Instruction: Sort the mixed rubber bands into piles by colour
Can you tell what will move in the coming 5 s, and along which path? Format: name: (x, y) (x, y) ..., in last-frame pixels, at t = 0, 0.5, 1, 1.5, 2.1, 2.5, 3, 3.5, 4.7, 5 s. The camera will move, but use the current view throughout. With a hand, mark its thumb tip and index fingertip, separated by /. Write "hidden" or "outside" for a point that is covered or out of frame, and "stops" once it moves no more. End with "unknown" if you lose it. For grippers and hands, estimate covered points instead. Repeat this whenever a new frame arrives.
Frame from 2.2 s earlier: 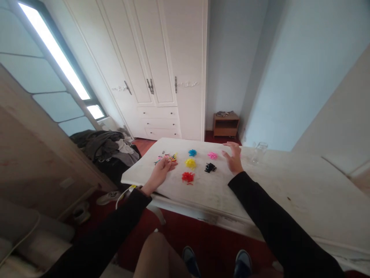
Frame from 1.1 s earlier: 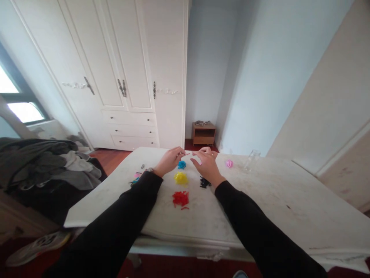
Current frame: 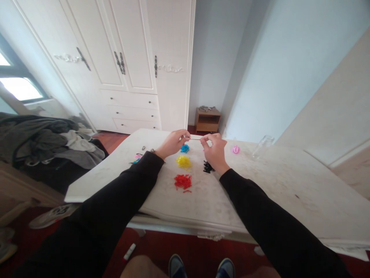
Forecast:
red rubber band: (195, 139) (182, 173) hidden hidden hidden hidden hidden hidden hidden hidden
pink rubber band: hidden hidden (190, 144) (194, 146) (195, 145) (205, 142) (214, 144) (210, 145) hidden hidden
black rubber band: hidden hidden hidden hidden (192, 145) (190, 143) (190, 143) (192, 142) (196, 145) (201, 137)
left hand: (186, 138)/(186, 140) (189, 139)/(188, 140) (191, 143)/(189, 143) (193, 148)/(192, 147) (193, 145)/(190, 146) (191, 143)/(189, 145) (193, 144)/(189, 144) (194, 145)/(191, 144) (193, 148)/(192, 149) (188, 144)/(187, 145)
right hand: (205, 136)/(203, 141) (183, 172)/(184, 174) (194, 147)/(194, 144) (194, 144)/(193, 146) (200, 143)/(200, 146) (210, 137)/(209, 139) (215, 144)/(213, 145) (210, 144)/(210, 145) (200, 144)/(201, 149) (215, 135)/(215, 140)

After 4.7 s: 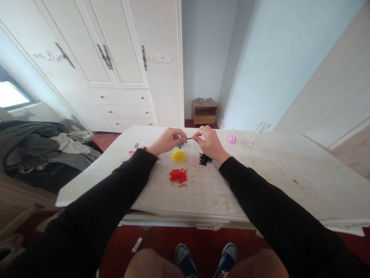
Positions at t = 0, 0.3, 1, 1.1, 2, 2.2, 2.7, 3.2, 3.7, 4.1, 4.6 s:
black rubber band: (190, 138) (194, 129) (205, 151) hidden hidden hidden hidden hidden hidden hidden hidden
black rubber band: hidden hidden hidden hidden hidden hidden hidden hidden hidden (175, 134) (185, 143)
left hand: (187, 141)/(186, 142) (182, 137)/(181, 138) (163, 122)/(163, 125) (159, 123)/(159, 128) (152, 147)/(153, 145) (153, 148)/(155, 145) (154, 143)/(156, 141) (157, 143)/(157, 141) (156, 140)/(159, 135) (176, 140)/(173, 134) (186, 149)/(184, 143)
right hand: (194, 136)/(195, 141) (209, 126)/(209, 130) (209, 150)/(210, 152) (210, 151)/(211, 152) (201, 146)/(207, 148) (200, 146)/(207, 148) (200, 147)/(206, 149) (199, 147)/(206, 149) (199, 147)/(206, 149) (198, 143)/(199, 145) (188, 147)/(188, 147)

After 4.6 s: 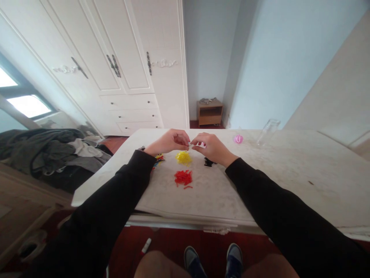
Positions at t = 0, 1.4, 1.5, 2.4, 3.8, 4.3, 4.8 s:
black rubber band: (190, 144) (192, 141) (192, 142) (200, 138) hidden hidden hidden
left hand: (190, 150)/(188, 144) (191, 146)/(188, 143) (191, 146)/(188, 143) (188, 141)/(185, 137) (190, 144)/(186, 141) (190, 147)/(188, 141) (185, 138)/(177, 131)
right hand: (192, 148)/(192, 148) (195, 142)/(196, 145) (196, 141)/(196, 145) (205, 138)/(206, 140) (196, 148)/(196, 147) (194, 148)/(195, 151) (197, 150)/(198, 153)

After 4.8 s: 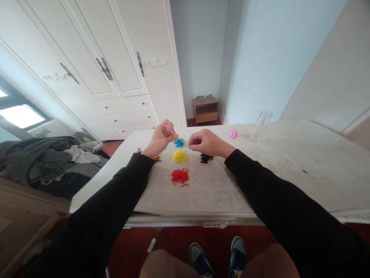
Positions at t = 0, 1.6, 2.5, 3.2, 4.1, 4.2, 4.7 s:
left hand: (179, 136)/(170, 131) (157, 145)/(156, 143) (150, 147)/(156, 143) (162, 139)/(164, 133) (183, 142)/(180, 138) stops
right hand: (192, 148)/(193, 151) (210, 144)/(212, 147) (208, 145)/(210, 147) (205, 143)/(207, 145) (184, 144)/(186, 148) (184, 144)/(187, 148) (186, 143)/(188, 147)

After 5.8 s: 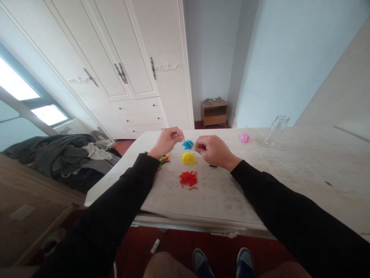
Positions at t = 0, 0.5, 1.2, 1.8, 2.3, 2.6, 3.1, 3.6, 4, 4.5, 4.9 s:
yellow rubber band: (193, 148) (193, 157) hidden hidden hidden hidden hidden hidden hidden hidden hidden
black rubber band: hidden (187, 136) (193, 145) (194, 144) (190, 141) (190, 140) (203, 141) (217, 153) hidden hidden hidden
left hand: (186, 138)/(181, 139) (189, 138)/(184, 134) (194, 147)/(189, 142) (194, 146)/(191, 145) (185, 137)/(182, 137) (183, 137)/(181, 137) (186, 138)/(181, 139) (185, 138)/(183, 140) (177, 131)/(178, 134) (148, 129)/(151, 135) (136, 167)/(140, 162)
right hand: (199, 148)/(198, 153) (195, 156)/(195, 159) (193, 148)/(195, 149) (196, 146)/(197, 149) (198, 146)/(198, 150) (200, 146)/(201, 150) (210, 143)/(209, 146) (223, 153)/(219, 155) (216, 142)/(214, 143) (219, 140)/(215, 141) (216, 139)/(211, 138)

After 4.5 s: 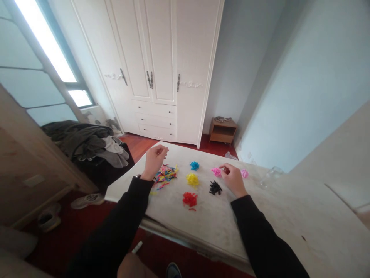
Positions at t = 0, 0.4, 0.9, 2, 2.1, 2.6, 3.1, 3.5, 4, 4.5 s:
left hand: (167, 149)/(168, 153) (149, 175)/(153, 172) (153, 178)/(154, 174) (154, 176)/(155, 172) (156, 176)/(156, 172) (159, 176)/(159, 174) (157, 173)/(158, 171) (160, 175)/(158, 172) (156, 172)/(155, 171) (163, 175)/(159, 173)
right hand: (222, 171)/(218, 170) (219, 170)/(216, 167) (217, 171)/(214, 169) (214, 173)/(211, 172) (214, 173)/(211, 172) (213, 174)/(210, 173) stops

